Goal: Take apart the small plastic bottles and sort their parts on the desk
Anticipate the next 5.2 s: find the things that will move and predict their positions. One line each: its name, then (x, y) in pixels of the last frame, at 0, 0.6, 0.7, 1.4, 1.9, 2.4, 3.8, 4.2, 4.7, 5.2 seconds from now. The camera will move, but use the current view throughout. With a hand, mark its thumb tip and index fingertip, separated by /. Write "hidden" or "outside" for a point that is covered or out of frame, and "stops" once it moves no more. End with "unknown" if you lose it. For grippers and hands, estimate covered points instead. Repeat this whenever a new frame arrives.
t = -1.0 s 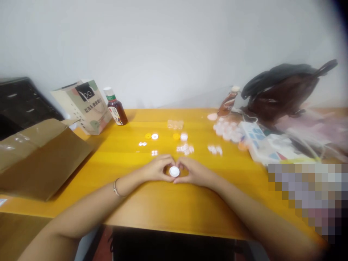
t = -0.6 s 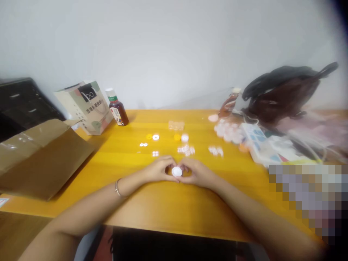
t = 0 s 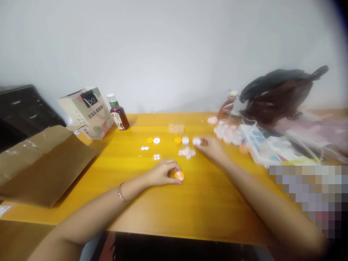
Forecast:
small white plastic nozzle piece: (178, 174) (179, 174) (179, 174) (180, 177) (180, 177) (180, 177) (154, 152) stops
left hand: (181, 184)/(181, 173) (181, 184)/(181, 173) (182, 184)/(181, 173) (179, 179)/(183, 177) (179, 178)/(179, 177) (179, 178)/(178, 177) (154, 151)/(154, 152) (156, 149)/(156, 150) (178, 181)/(182, 181) (179, 179)/(181, 180)
right hand: (195, 144)/(199, 145) (192, 142)/(196, 144) (191, 142)/(193, 141) (180, 186)/(182, 176) (182, 181)/(182, 177) stops

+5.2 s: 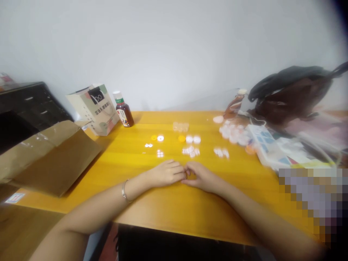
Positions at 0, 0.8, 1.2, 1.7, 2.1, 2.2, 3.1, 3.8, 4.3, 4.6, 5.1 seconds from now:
left hand: (182, 177)/(185, 178) (174, 169)/(177, 169) (161, 151)/(160, 150) (160, 151)/(160, 151) (173, 165)/(176, 163) (180, 176)/(182, 174) (178, 176)/(182, 176) (181, 169)/(181, 170) (158, 156)/(160, 156) (140, 150)/(141, 151) (142, 151)/(142, 152)

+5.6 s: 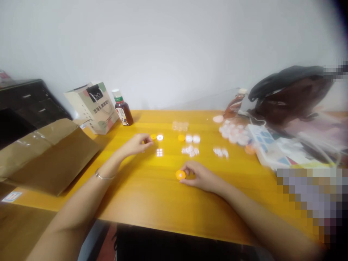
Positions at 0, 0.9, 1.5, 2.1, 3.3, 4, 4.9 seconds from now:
orange plastic bottle collar: (181, 175) (170, 151) (147, 135) stops
small white pump base: hidden (182, 179) (182, 180) (182, 179) (183, 179) (153, 144) (152, 145)
small orange-topped bottle body: (250, 149) (250, 149) (250, 149) (250, 149) hidden (218, 170) (186, 175)
left hand: (153, 146)/(152, 146) (168, 155)/(169, 148) (146, 137)/(146, 132) (144, 133)/(144, 129) (181, 179)/(183, 178) (153, 143)/(153, 143) (170, 182)/(175, 166)
right hand: (182, 180)/(184, 175) (184, 183)/(182, 166) (183, 182)/(186, 176) (184, 181)/(187, 177) unknown

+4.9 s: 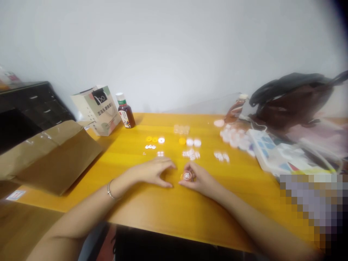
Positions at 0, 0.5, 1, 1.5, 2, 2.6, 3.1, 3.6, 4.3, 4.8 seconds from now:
left hand: (171, 185)/(176, 169) (184, 187)/(177, 177) (183, 189)/(180, 178) stops
right hand: (181, 182)/(187, 173) (176, 182)/(188, 175) (178, 178)/(190, 180) (180, 181)/(184, 181) (180, 186)/(185, 174) (184, 184)/(182, 178) (181, 181)/(192, 184) (179, 182)/(190, 181) stops

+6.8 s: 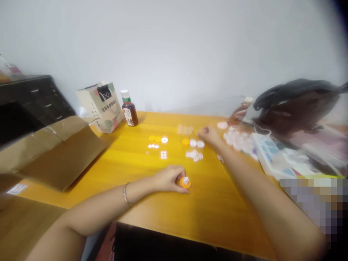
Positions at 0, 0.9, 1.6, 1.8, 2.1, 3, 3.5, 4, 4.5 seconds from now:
white plastic pump head: (186, 180) (185, 180) (184, 181) (185, 182) (191, 173) (187, 167) (186, 166) (185, 167) (186, 169)
left hand: (188, 194)/(182, 180) (187, 194)/(181, 180) (186, 195)/(181, 182) (187, 195)/(180, 181) (187, 194)/(181, 181) (186, 172)/(184, 166) (186, 170)/(185, 164) (182, 169)/(187, 164) (180, 170)/(187, 167)
right hand: (199, 134)/(202, 132) (190, 168)/(193, 171) (184, 184)/(183, 184) (184, 184)/(184, 186) (186, 179)/(185, 182) (189, 167)/(188, 170) (187, 168)/(185, 170) (187, 165)/(184, 167) (186, 169)/(182, 167)

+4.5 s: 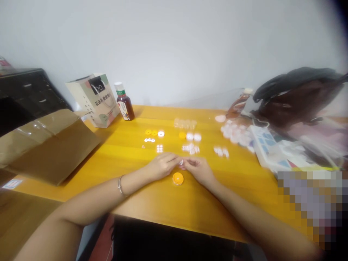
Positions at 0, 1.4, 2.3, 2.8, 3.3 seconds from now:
white plastic pump head: (181, 162) (176, 156) (178, 157) stops
left hand: (176, 163)/(183, 160) (176, 161)/(179, 156) (178, 162)/(181, 156) (178, 159)/(181, 156) (178, 159)/(176, 164)
right hand: (181, 162)/(177, 160) (188, 156)/(189, 159) (187, 152)/(185, 153) (183, 160)/(181, 159) (182, 161)/(182, 161)

